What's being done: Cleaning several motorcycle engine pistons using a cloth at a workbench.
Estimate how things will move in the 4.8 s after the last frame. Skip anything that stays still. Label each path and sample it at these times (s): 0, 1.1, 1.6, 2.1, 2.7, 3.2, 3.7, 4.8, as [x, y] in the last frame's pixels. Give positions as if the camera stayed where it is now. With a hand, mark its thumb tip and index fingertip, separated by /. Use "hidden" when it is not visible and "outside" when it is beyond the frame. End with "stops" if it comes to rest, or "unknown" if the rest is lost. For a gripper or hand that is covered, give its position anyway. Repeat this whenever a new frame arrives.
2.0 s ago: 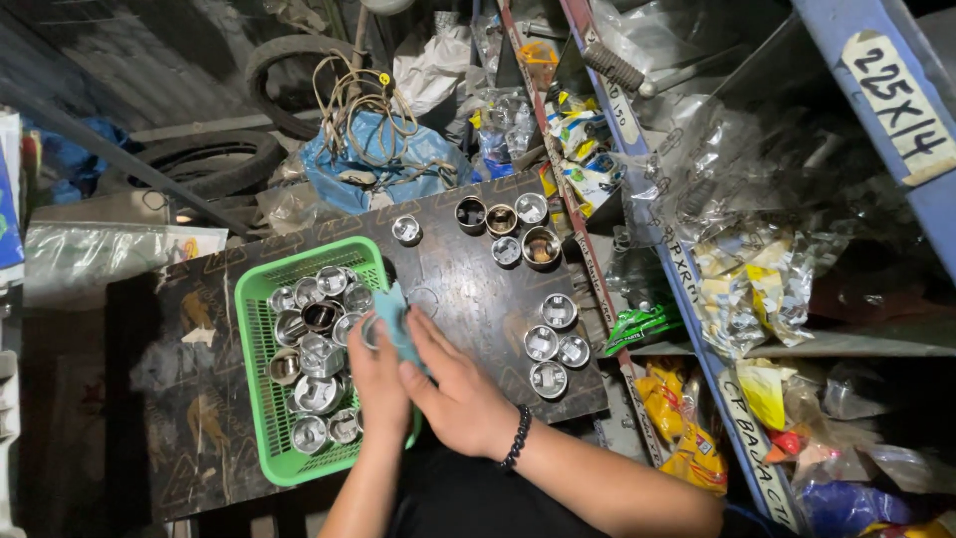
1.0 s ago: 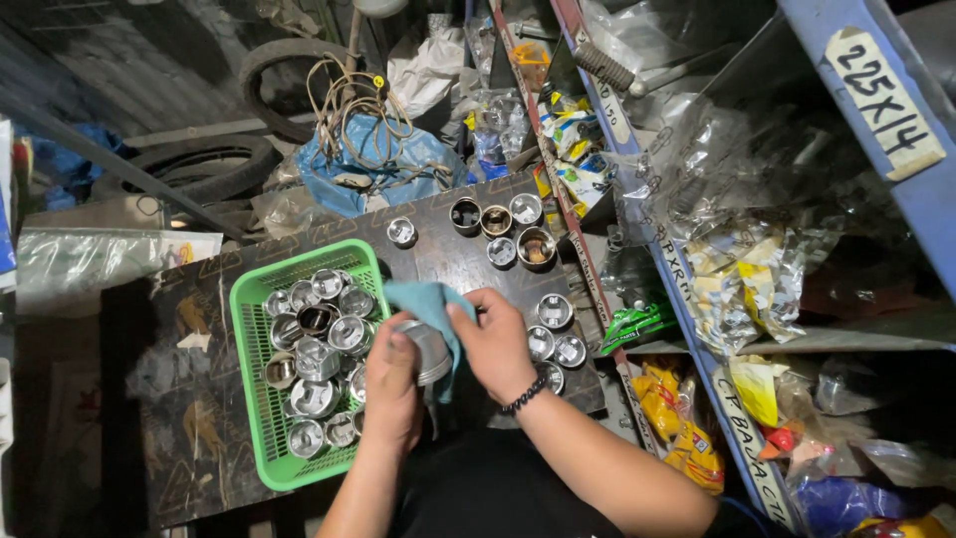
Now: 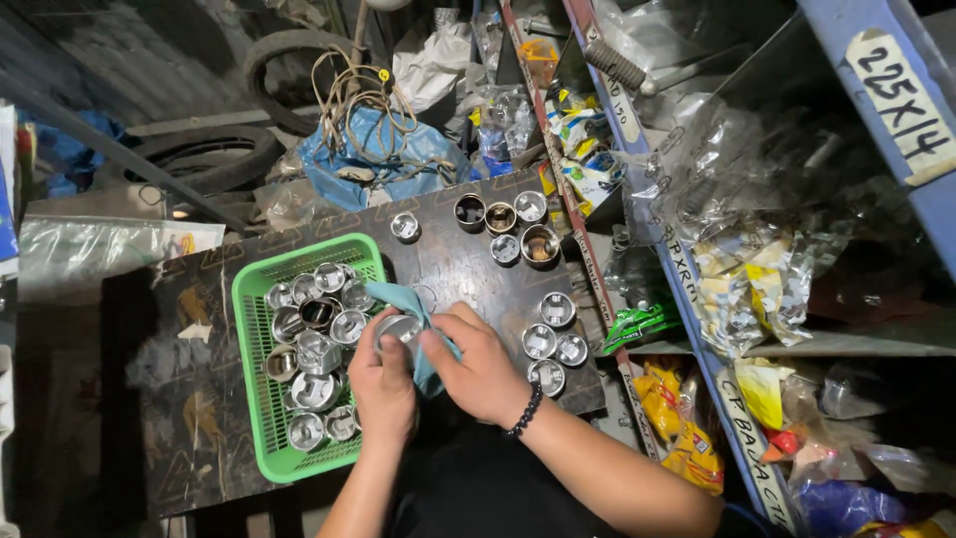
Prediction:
light blue cloth: [418, 329] [429, 340] [435, 340] [408, 311] [420, 316] [429, 326] stops
left hand: [392, 337]/[398, 315] [393, 348]/[401, 320] [400, 335]/[396, 319] [386, 330]/[401, 326] [392, 330]/[407, 320] [366, 334]/[405, 317] [392, 329]/[389, 309] [395, 338]/[400, 310]
right hand: [427, 340]/[421, 328] [416, 377]/[424, 330] [444, 320]/[432, 328] [428, 341]/[415, 315] [441, 327]/[430, 346] [435, 333]/[429, 353] [431, 337]/[426, 356] [436, 346]/[424, 348]

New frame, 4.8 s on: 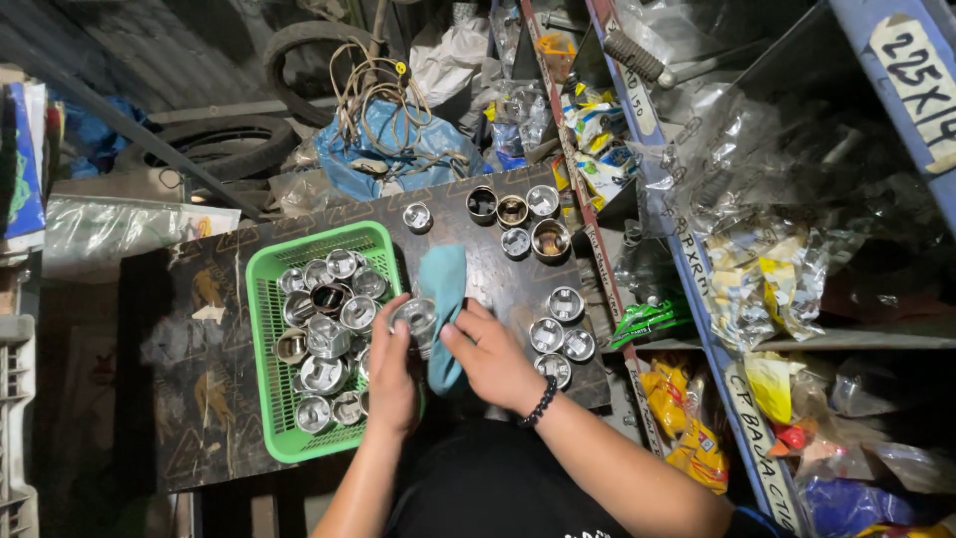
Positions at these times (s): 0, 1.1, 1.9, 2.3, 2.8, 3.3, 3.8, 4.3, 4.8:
silver metal piston: [414, 323] [435, 314] [436, 312] [430, 313] [410, 316] [394, 318] [423, 333] [419, 322] [423, 335]
light blue cloth: [444, 306] [453, 290] [459, 305] [455, 297] [438, 319] [431, 331] [459, 337] [440, 333] [466, 322]
left hand: [405, 322]/[410, 295] [440, 308]/[433, 287] [452, 310]/[437, 290] [448, 309]/[428, 289] [424, 310]/[406, 295] [404, 302]/[383, 291] [391, 321]/[422, 299] [399, 314]/[425, 297] [373, 315]/[427, 301]
right hand: [446, 331]/[433, 333] [453, 310]/[431, 302] [459, 288]/[455, 279] [448, 292]/[454, 277] [431, 322]/[435, 292] [430, 358]/[437, 307] [444, 324]/[460, 329] [426, 355]/[447, 336] [455, 306]/[463, 308]

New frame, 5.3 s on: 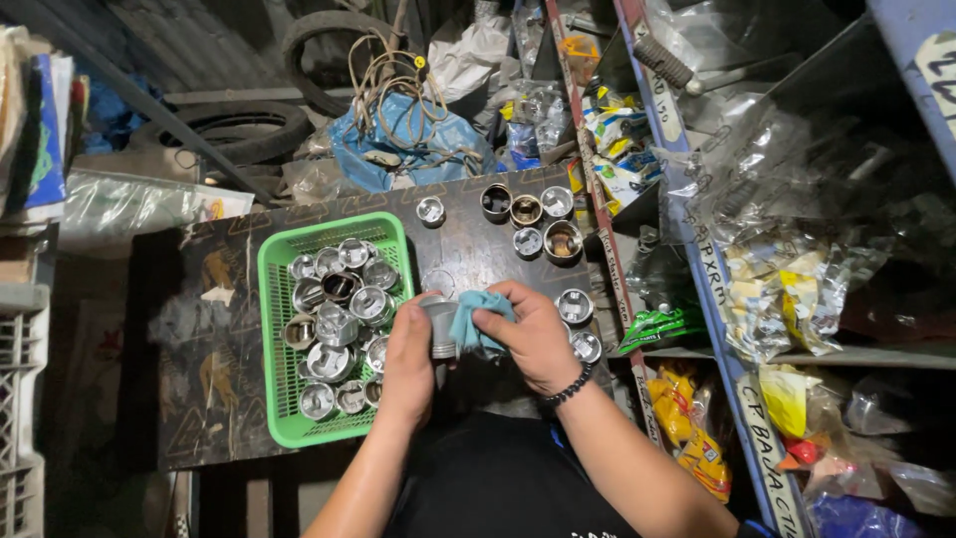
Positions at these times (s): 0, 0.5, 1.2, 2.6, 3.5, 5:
light blue cloth: [480, 320] [467, 327] [469, 339] [459, 353] [466, 368] [461, 340]
left hand: [416, 308]/[444, 294] [435, 311]/[445, 300] [436, 313]/[443, 296] [411, 308]/[440, 294] [426, 305]/[453, 298] [408, 307]/[440, 286]
right hand: [469, 314]/[478, 302] [451, 332]/[461, 339] [454, 350]/[448, 330] [440, 356]/[438, 310] [448, 340]/[453, 347] [437, 342]/[447, 303]

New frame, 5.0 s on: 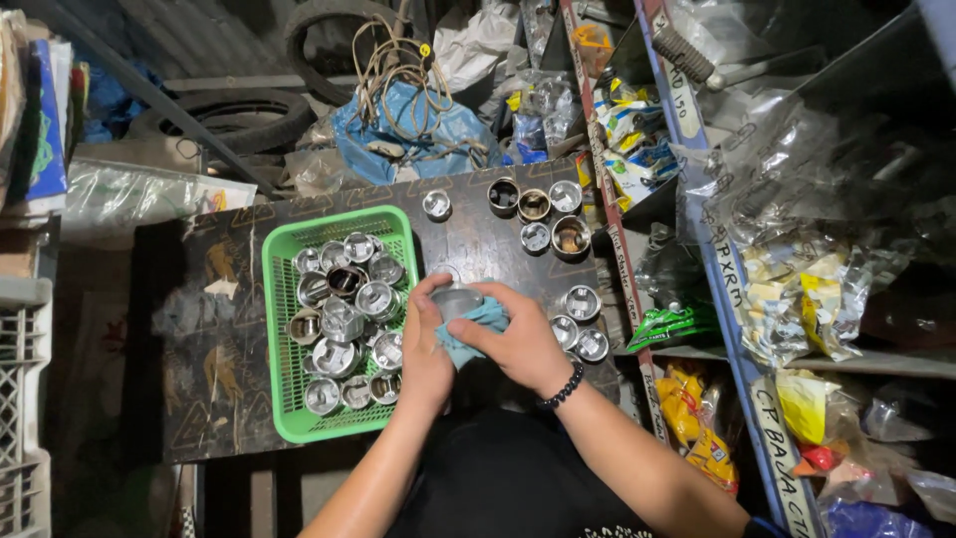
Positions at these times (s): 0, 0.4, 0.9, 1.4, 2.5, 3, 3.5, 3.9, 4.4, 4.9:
silver metal piston: [456, 306] [465, 310] [459, 312] [453, 317] [468, 321] [453, 315] [436, 322] [453, 327] [437, 325] [450, 308]
light blue cloth: [472, 330] [477, 335] [471, 339] [482, 333] [483, 334] [480, 303] [489, 339] [493, 347] [462, 335] [476, 341]
left hand: [420, 297]/[452, 276] [425, 298]/[460, 281] [416, 299]/[457, 277] [416, 301]/[448, 281] [432, 304]/[457, 287] [430, 303]/[455, 286] [405, 311]/[423, 284] [430, 314]/[443, 288] [413, 313]/[414, 287] [439, 315]/[447, 288]
right hand: [449, 332]/[458, 293] [447, 341]/[462, 297] [449, 341]/[457, 297] [457, 340]/[460, 298] [465, 349]/[464, 301] [453, 332]/[471, 265] [553, 294]/[474, 290] [493, 309]/[496, 264] [449, 348]/[460, 284] [452, 356]/[464, 290]

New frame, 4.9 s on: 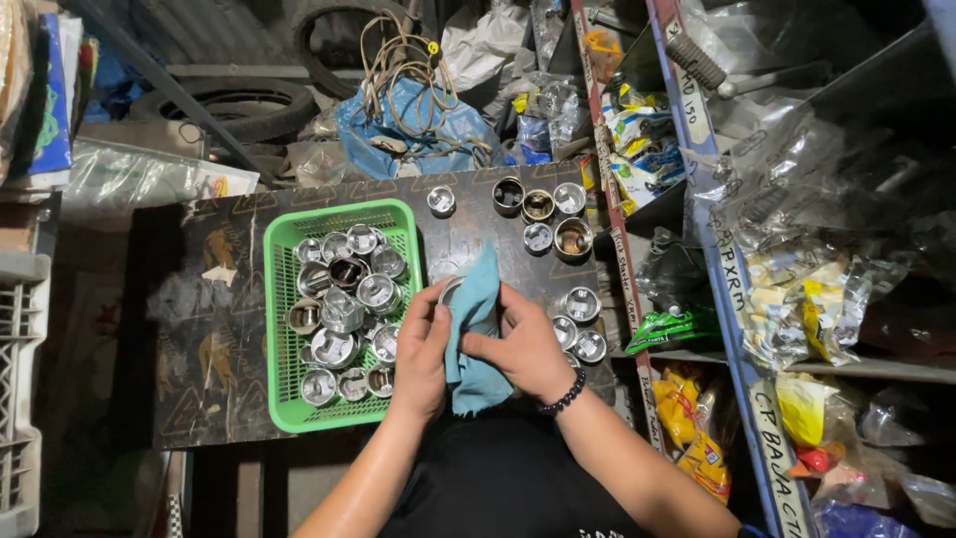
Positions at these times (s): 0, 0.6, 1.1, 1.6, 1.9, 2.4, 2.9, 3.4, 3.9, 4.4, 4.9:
silver metal piston: [453, 302] [460, 294] [461, 296] [463, 288] [460, 289] [475, 280] [472, 284] [463, 286] [456, 293] [470, 294] [469, 295]
light blue cloth: [476, 335] [481, 327] [486, 321] [493, 312] [489, 324] [502, 318] [500, 311] [486, 319] [488, 309] [490, 316] [489, 317]
left hand: [442, 308]/[450, 282] [438, 302]/[443, 274] [443, 308]/[439, 275] [455, 305]/[442, 270] [447, 302]/[446, 271] [469, 307]/[458, 298] [468, 311]/[455, 301] [443, 303]/[450, 299] [407, 288]/[446, 297] [418, 276]/[461, 291] [426, 282]/[461, 308]
right hand: [452, 349]/[466, 285] [463, 335]/[484, 291] [473, 335]/[489, 305] [465, 327]/[479, 305] [489, 320]/[490, 303] [509, 303]/[500, 291] [485, 318]/[493, 295] [465, 332]/[481, 291] [480, 314]/[478, 289] [490, 319]/[494, 291] [486, 319]/[478, 295]

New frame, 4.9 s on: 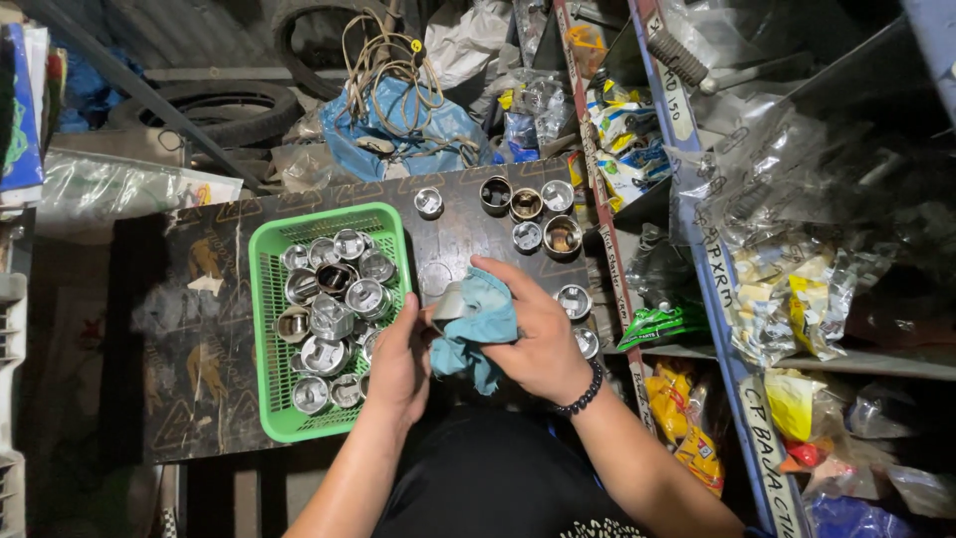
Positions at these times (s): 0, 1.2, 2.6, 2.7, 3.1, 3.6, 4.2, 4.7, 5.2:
silver metal piston: [456, 303] [457, 312] [468, 310] [468, 306] [469, 307] [472, 302] [477, 296] [489, 290] [469, 313]
light blue cloth: [475, 326] [479, 338] [469, 339] [471, 333] [482, 318] [484, 315] [489, 306] [495, 312] [483, 317]
left hand: [412, 291]/[449, 316] [451, 320]/[445, 321] [428, 317]/[458, 312] [416, 313]/[454, 309] [416, 312]/[458, 312] [431, 322]/[464, 310] [444, 320]/[474, 300] [443, 315]/[474, 307] [425, 304]/[438, 269]
right hand: [472, 328]/[463, 304] [479, 315]/[478, 313] [494, 293]/[483, 298] [495, 294]/[488, 299] [475, 302]/[479, 295] [473, 310]/[482, 292] [459, 313]/[485, 287] [480, 295]/[497, 285] [475, 298]/[485, 305]

